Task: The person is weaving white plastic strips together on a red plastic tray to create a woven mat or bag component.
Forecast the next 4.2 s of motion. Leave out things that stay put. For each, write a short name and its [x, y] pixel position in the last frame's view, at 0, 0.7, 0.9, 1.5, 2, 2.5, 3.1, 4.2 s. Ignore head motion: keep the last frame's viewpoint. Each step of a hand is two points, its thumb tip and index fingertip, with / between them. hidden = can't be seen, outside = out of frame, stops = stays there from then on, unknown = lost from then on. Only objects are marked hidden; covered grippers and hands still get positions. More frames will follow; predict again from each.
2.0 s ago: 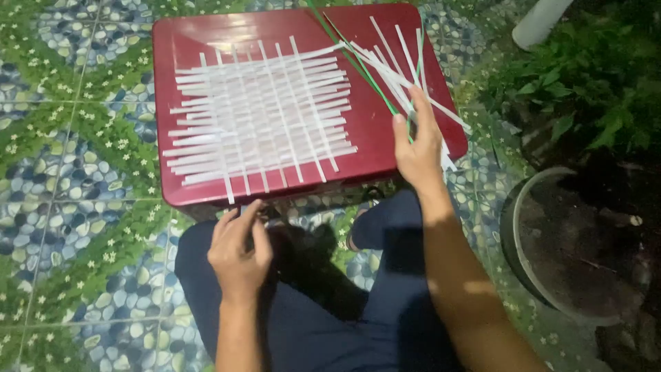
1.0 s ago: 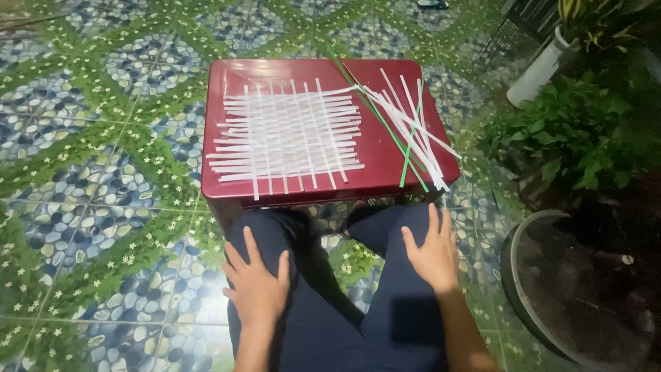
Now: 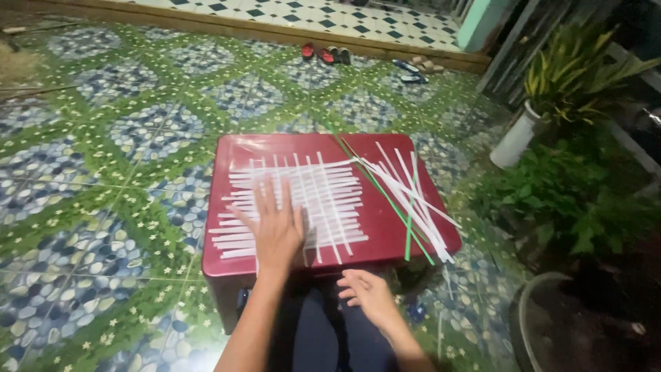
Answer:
right hand: [348, 276]/[342, 275] [342, 257]/[338, 269] [341, 258]/[338, 267] [337, 257]/[332, 268] [351, 288]/[348, 295] [329, 306]/[349, 281] [321, 292]/[320, 294] [320, 297]/[336, 290]

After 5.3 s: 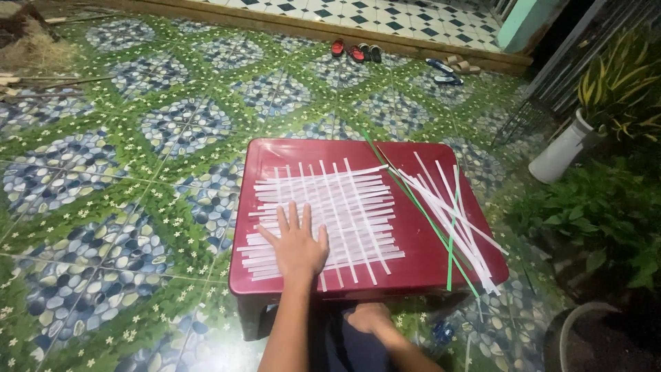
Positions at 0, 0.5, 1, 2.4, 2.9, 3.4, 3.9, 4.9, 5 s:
left hand: [323, 226]/[307, 203] [323, 226]/[307, 203] [323, 226]/[307, 203] [323, 229]/[304, 206] [317, 236]/[292, 207] [299, 274]/[278, 250] [301, 350]/[283, 336] [331, 335]/[279, 330] [330, 335]/[280, 328]
right hand: [344, 313]/[361, 318] [344, 313]/[361, 317] [342, 311]/[362, 311] [355, 352]/[362, 312] [357, 365]/[364, 318] [375, 359]/[375, 326] [364, 363]/[370, 318] [358, 337]/[371, 303] [363, 342]/[374, 303]

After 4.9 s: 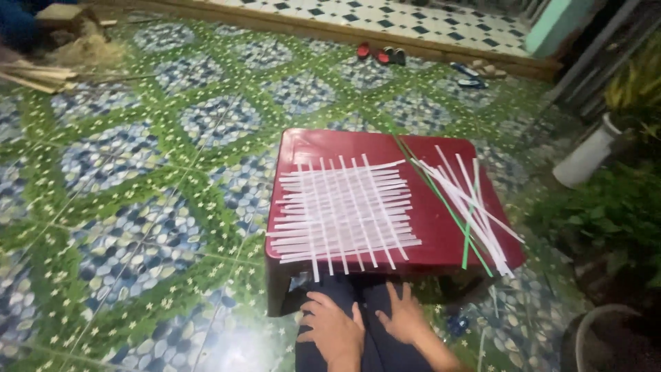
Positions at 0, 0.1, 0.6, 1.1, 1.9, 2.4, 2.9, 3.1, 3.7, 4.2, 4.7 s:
white plastic strip: [472, 203] [472, 203] [472, 203] [472, 203] [467, 199] [455, 195] [461, 193] [460, 195] [458, 195] [462, 190] [462, 190]
white plastic strip: hidden hidden hidden hidden hidden hidden hidden hidden hidden [463, 145] [459, 233]
left hand: [353, 304]/[307, 295] [353, 304]/[309, 293] [358, 311]/[339, 282] [372, 370]/[363, 338] outside [378, 249]/[367, 219] [346, 218]/[333, 199] [344, 224]/[325, 205] [348, 239]/[322, 226] [380, 212]/[366, 188] [381, 220]/[367, 203]
right hand: [377, 313]/[390, 284] [381, 317]/[393, 282] [403, 370]/[409, 340] [433, 350]/[430, 334] [490, 209]/[492, 198] [477, 208]/[480, 203] [483, 204]/[480, 202] [490, 200]/[483, 201] [481, 191]/[478, 197] [477, 151]/[474, 148] [463, 238]/[460, 232]

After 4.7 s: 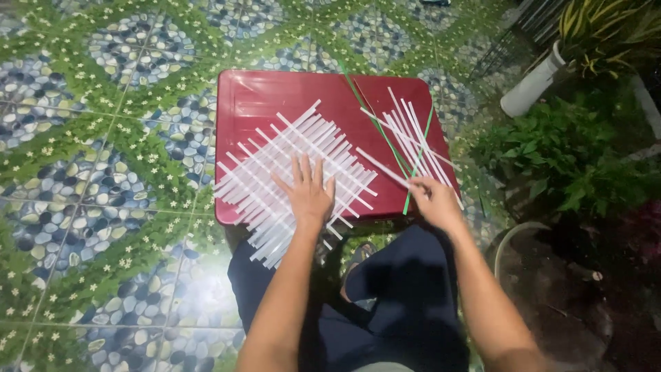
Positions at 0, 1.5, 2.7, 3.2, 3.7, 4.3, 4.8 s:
woven white strip mat: [294, 183] [295, 186] [295, 176] [295, 176] [295, 176] [300, 169] [309, 164]
left hand: [334, 177]/[320, 159] [331, 208]/[302, 187] [396, 275]/[389, 277] unknown
right hand: [410, 190]/[409, 184] outside [443, 236]/[521, 245] [334, 267]/[329, 271] [326, 238]/[320, 247] [344, 232]/[339, 235] [362, 221]/[358, 221]

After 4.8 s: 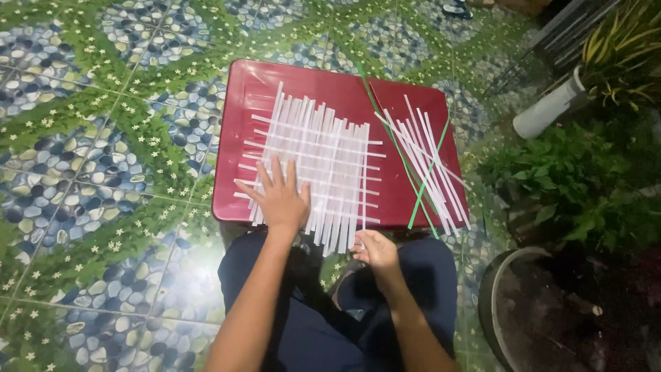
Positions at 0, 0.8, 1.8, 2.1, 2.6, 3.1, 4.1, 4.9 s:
left hand: [307, 184]/[292, 163] [306, 187]/[289, 165] [306, 187]/[288, 164] [306, 188]/[287, 166] [306, 188]/[288, 168] [299, 145]/[287, 119] [307, 157]/[295, 135] [308, 157]/[294, 137]
right hand: [362, 234]/[357, 233] [362, 233]/[358, 242] [360, 189]/[370, 165] [359, 190]/[368, 164] [341, 193]/[346, 169] [321, 177]/[334, 150] [324, 175]/[335, 148] [375, 168]/[390, 140]

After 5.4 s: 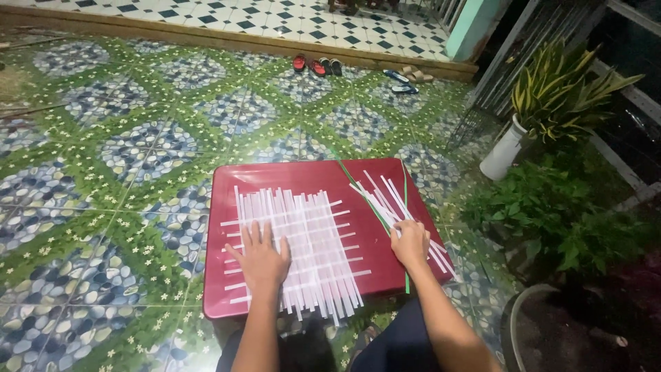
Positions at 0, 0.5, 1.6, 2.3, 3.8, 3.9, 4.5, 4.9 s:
woven white strip mat: [292, 253] [286, 252] [315, 292] [290, 299] stops
white plastic strip: [400, 221] [400, 223] [417, 277] [418, 268] [390, 249] [389, 248] [382, 247] [384, 237]
left hand: [284, 238]/[269, 224] [276, 247]/[255, 231] [309, 265]/[282, 252] [320, 269]/[307, 247] [315, 270]/[301, 249] stops
right hand: [391, 230]/[394, 228] [397, 221]/[396, 218] [419, 280]/[413, 274] [410, 265]/[405, 261] [375, 244]/[368, 243] [373, 245]/[367, 243] [368, 247]/[361, 244] [366, 238]/[357, 236]

